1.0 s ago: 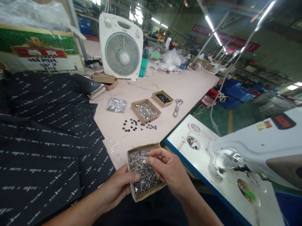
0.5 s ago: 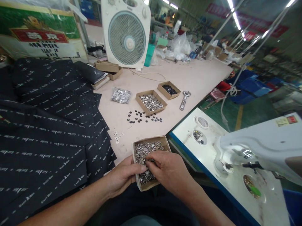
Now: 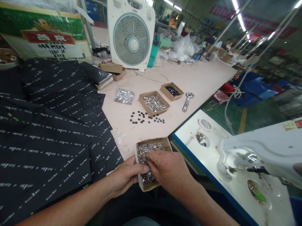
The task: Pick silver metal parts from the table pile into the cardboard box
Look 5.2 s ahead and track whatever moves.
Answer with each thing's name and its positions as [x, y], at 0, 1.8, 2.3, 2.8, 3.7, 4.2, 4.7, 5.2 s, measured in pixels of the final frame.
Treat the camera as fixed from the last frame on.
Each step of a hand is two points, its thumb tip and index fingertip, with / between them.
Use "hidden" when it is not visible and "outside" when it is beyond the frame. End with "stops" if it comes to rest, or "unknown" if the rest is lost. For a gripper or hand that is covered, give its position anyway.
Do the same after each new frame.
small cardboard box with white sides: [153, 163] hidden hidden hidden [73, 132] [41, 146] [36, 143] [34, 139]
black fabric sheets with white lettering: [50, 129] [50, 129] [50, 129] [50, 129] outside outside outside outside
heap of silver metal parts: [149, 158] hidden hidden hidden [76, 133] [45, 145] [39, 143] [39, 140]

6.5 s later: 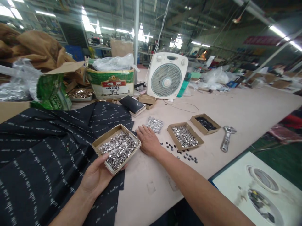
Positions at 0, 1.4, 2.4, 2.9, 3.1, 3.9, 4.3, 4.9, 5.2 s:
small cardboard box with white sides: [117, 149] [139, 160] [142, 171] [136, 170] [125, 166] outside outside outside outside
heap of silver metal parts: [118, 149] [142, 165] [146, 172] [140, 169] stops
left hand: [111, 154]/[109, 140] [141, 175]/[137, 156] [131, 188]/[137, 161] [138, 197]/[129, 167] [134, 192]/[120, 166] outside outside outside outside
right hand: [136, 140]/[135, 131] [159, 151]/[149, 145] [164, 158]/[152, 158] [166, 164]/[155, 164] [166, 165]/[154, 165] [146, 191]/[144, 192] [152, 195]/[149, 192] [155, 192]/[149, 185] [159, 190]/[155, 185]

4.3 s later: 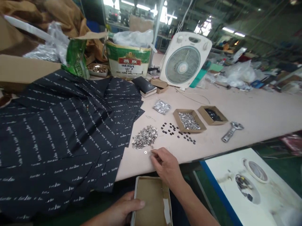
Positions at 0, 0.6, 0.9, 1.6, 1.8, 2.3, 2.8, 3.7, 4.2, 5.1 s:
small cardboard box with white sides: [152, 202] [151, 198] [151, 196] [154, 203] [156, 208] [157, 212] [157, 213] [157, 215] [158, 219] [157, 214]
left hand: [146, 205]/[154, 198] [142, 196]/[150, 187] [141, 195]/[148, 186] [146, 204]/[152, 194] [148, 210]/[154, 199] [149, 215]/[155, 202] [150, 216]/[156, 201] [149, 220]/[154, 205] [150, 223]/[154, 209] [151, 222]/[155, 207]
right hand: [152, 156]/[149, 153] [155, 153]/[151, 147] [159, 153]/[155, 149] [165, 195]/[167, 198] [167, 198]/[168, 202] [169, 200]/[170, 205] [175, 197]/[172, 200] [162, 206]/[163, 211] [146, 204]/[141, 200] [156, 204]/[157, 205]

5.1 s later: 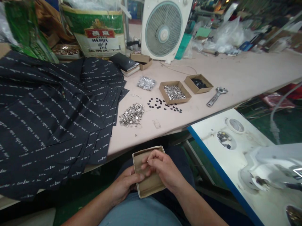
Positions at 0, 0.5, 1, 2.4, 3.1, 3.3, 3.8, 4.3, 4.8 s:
small cardboard box with white sides: [151, 171] [148, 170] [149, 169] hidden [148, 164] stops
few silver snap parts: [148, 164] [150, 157] [150, 156] hidden hidden hidden hidden hidden hidden
right hand: [147, 163]/[148, 164] [154, 161]/[149, 145] [153, 156]/[149, 146] [174, 83]/[175, 85] [137, 127]/[135, 127] [141, 126]/[141, 128] [142, 126]/[140, 126] [141, 124]/[139, 123] [137, 123]/[137, 127]

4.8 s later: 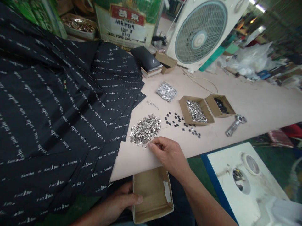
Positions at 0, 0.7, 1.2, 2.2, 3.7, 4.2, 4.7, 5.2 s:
right hand: [150, 144]/[150, 148] [168, 138]/[163, 137] [169, 149]/[165, 136] [168, 144]/[170, 144] [219, 102]/[219, 104] [160, 139]/[158, 137] [156, 139]/[155, 139] [147, 141]/[143, 135]

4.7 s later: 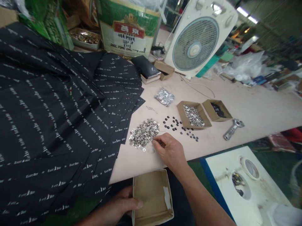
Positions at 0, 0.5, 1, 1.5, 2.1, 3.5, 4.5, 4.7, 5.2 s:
few silver snap parts: hidden hidden hidden hidden hidden hidden [156, 161] [153, 160] [146, 157]
right hand: [155, 142]/[153, 143] [146, 144]/[142, 139] [141, 161]/[138, 155] [138, 156]/[135, 153] [138, 154]/[135, 152] [135, 156]/[133, 155] [159, 156]/[157, 155] [142, 158]/[142, 157] [146, 155]/[146, 156]

